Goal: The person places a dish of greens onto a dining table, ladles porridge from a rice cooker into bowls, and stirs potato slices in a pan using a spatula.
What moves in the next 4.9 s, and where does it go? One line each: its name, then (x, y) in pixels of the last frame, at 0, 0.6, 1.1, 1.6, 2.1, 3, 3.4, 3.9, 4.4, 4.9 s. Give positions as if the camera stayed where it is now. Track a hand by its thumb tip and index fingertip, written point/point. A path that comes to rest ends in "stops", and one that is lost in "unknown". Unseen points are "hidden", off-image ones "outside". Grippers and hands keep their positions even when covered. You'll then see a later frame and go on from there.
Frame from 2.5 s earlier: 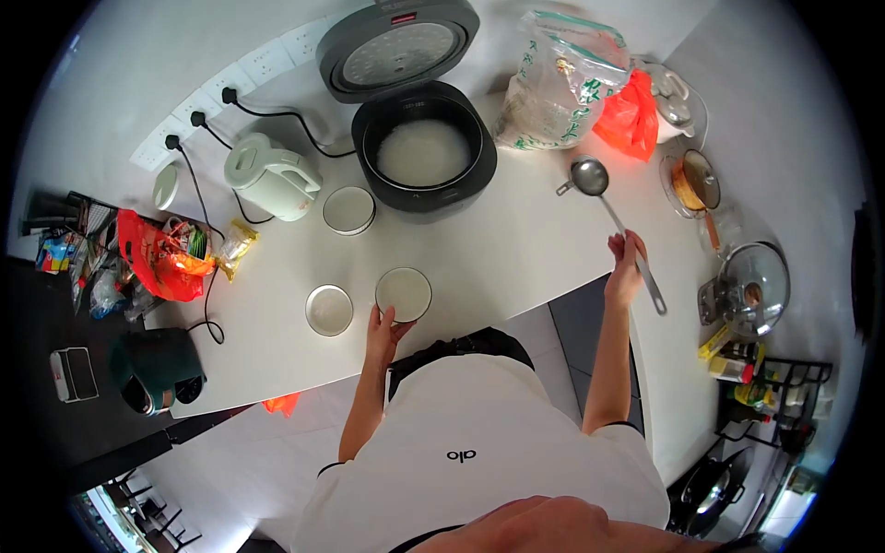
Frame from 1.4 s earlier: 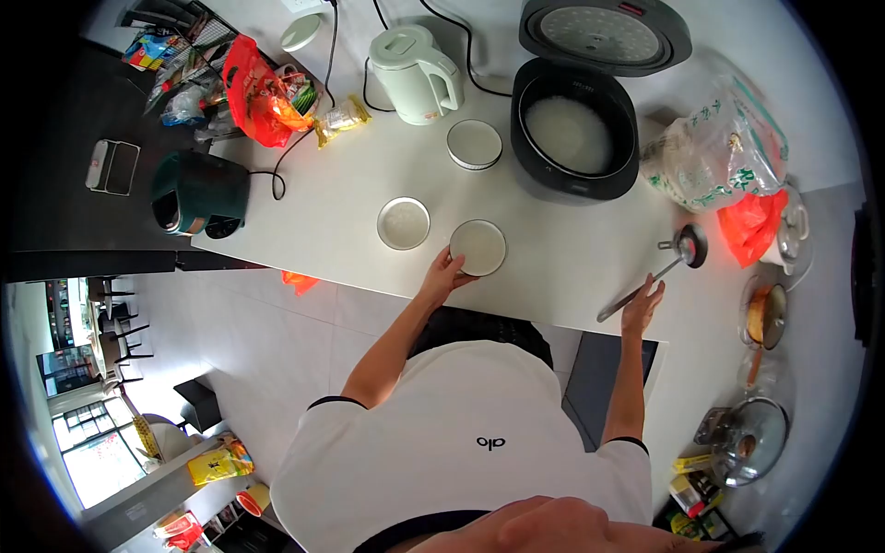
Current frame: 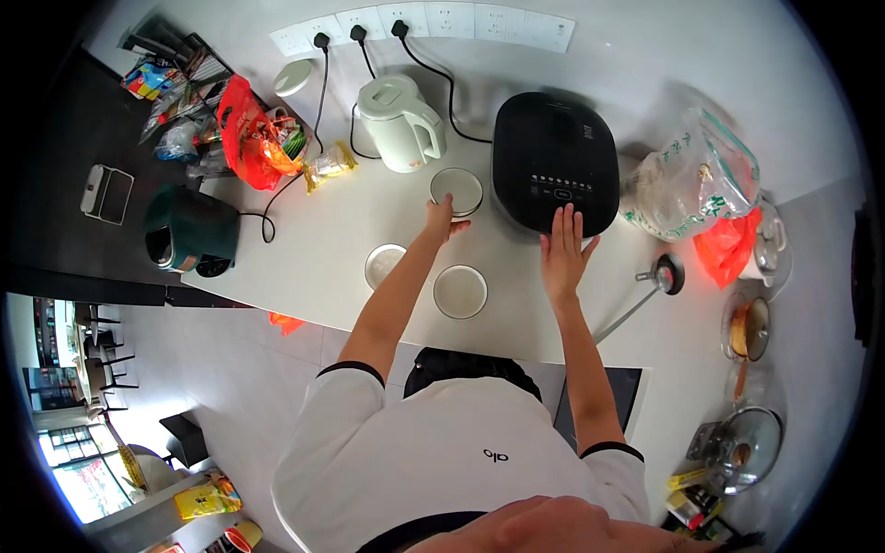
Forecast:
white bowl of porridge: (460, 292) (460, 292) (453, 293) (442, 296) (444, 295) hidden hidden hidden hidden outside
stack of empty white bowls: (456, 192) (453, 205) (366, 299) (329, 292) (337, 286) stops
left hand: (450, 192)/(441, 199) (448, 221)/(447, 204) (364, 312)/(358, 298) (333, 306)/(328, 296) (373, 313)/(385, 312) outside outside outside outside outside
right hand: (542, 235)/(561, 209) (509, 290)/(519, 267) (475, 301)/(476, 281) (468, 305)/(470, 287) (475, 310)/(478, 296) outside outside outside outside outside

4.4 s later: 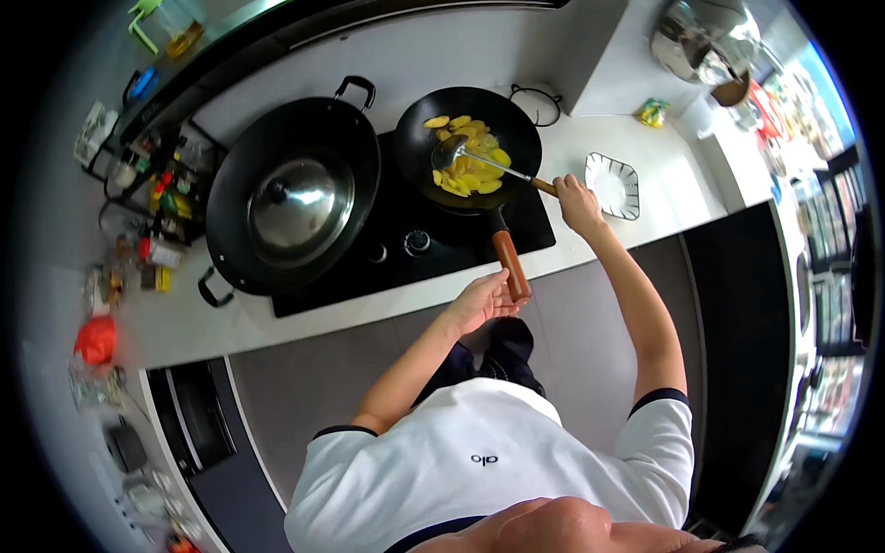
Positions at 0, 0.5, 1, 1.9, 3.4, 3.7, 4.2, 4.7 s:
metal spatula with wooden handle: (501, 167) (554, 118) (551, 140) (526, 153) (536, 121) (559, 156) (508, 142) (555, 121)
left hand: (503, 269)/(518, 277) (513, 256)/(523, 260) (516, 253)/(519, 264) (511, 257)/(512, 271) stops
right hand: (567, 200)/(560, 188) (610, 126)/(595, 121) (601, 120)/(595, 127) (560, 139)/(572, 145) (596, 126)/(571, 123) (599, 123)/(610, 126) (558, 152)/(538, 147) (602, 129)/(601, 126)

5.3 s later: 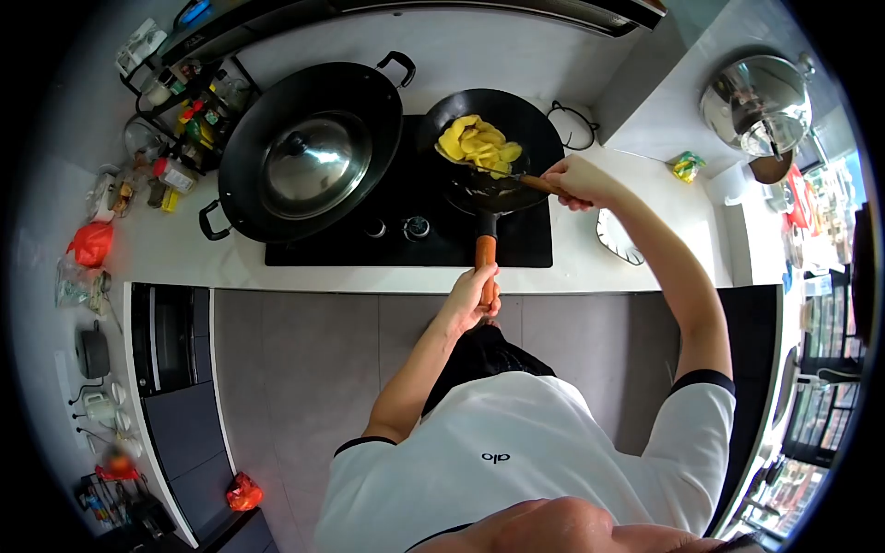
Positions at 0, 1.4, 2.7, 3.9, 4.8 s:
metal spatula with wooden handle: (514, 177) (541, 195) (547, 186) (529, 187) (516, 207)
right hand: (548, 178)/(541, 183) (576, 217)/(573, 233) (578, 213)/(569, 223) (550, 210)/(538, 216) (544, 242)/(531, 247)

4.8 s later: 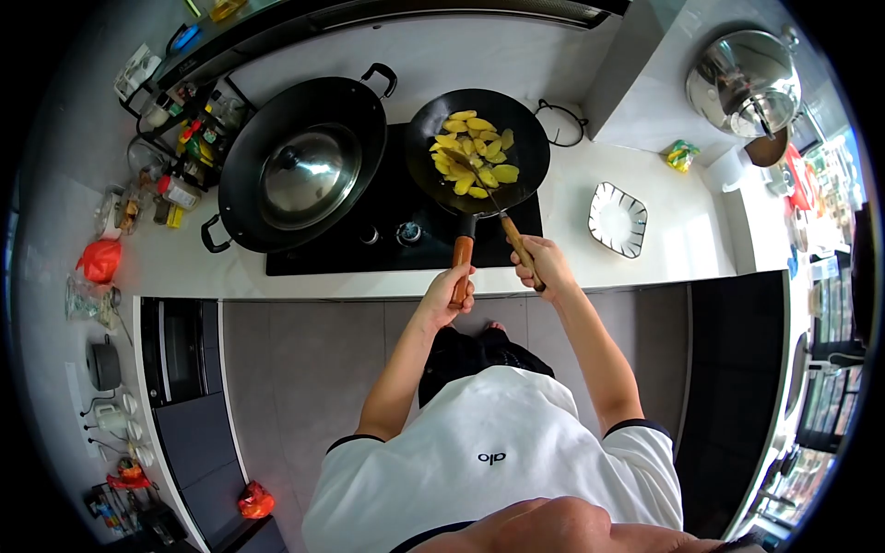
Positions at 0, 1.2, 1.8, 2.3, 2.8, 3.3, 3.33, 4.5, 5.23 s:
metal spatula with wooden handle: (495, 205) (513, 221) (509, 213) (476, 212) (496, 223) (500, 197) (504, 190) (518, 184) (513, 196)
left hand: (465, 263)/(473, 272) (466, 264)/(473, 272) (466, 264)/(473, 272) (466, 264)/(473, 273) (465, 263)/(472, 272) (465, 263)/(473, 271) (465, 263)/(473, 272) (459, 261)/(476, 270) (424, 228)/(403, 224)
right hand: (525, 238)/(513, 244) (557, 254)/(551, 270) (558, 253)/(543, 263) (518, 247)/(503, 254) (541, 261)/(528, 270) (534, 227)/(523, 238) (535, 221)/(526, 233) (545, 217)/(537, 216) (541, 238)/(534, 238)

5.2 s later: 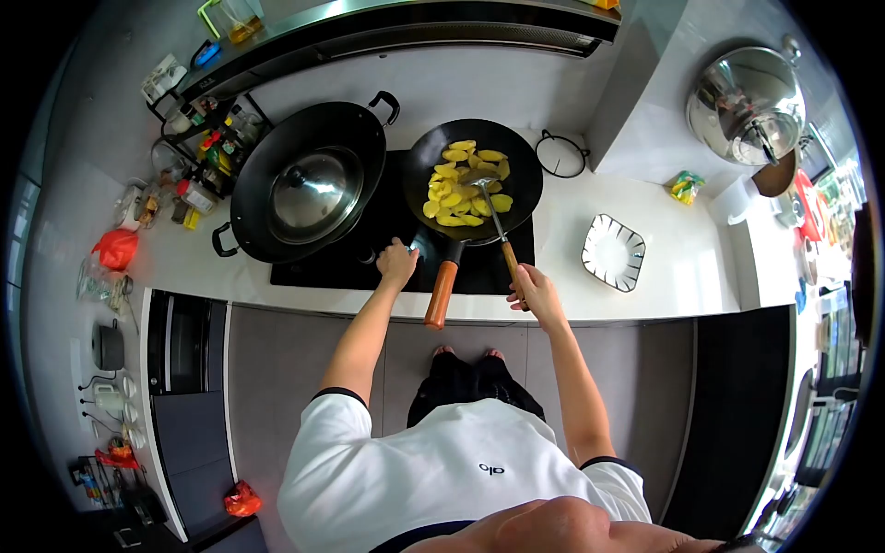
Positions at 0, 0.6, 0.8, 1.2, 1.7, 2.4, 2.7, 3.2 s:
left hand: (417, 252)/(397, 247) (412, 263)/(408, 243) (396, 308)/(382, 294) (259, 439)/(256, 436) (198, 448)/(200, 447) (134, 407)/(139, 407) (129, 398)/(136, 399) (130, 396)/(133, 394)
right hand: (521, 268)/(517, 267) (552, 334)/(550, 331) (493, 352)/(493, 349) (293, 390)/(294, 387) (202, 392)/(203, 391) (130, 378)/(132, 377) stops

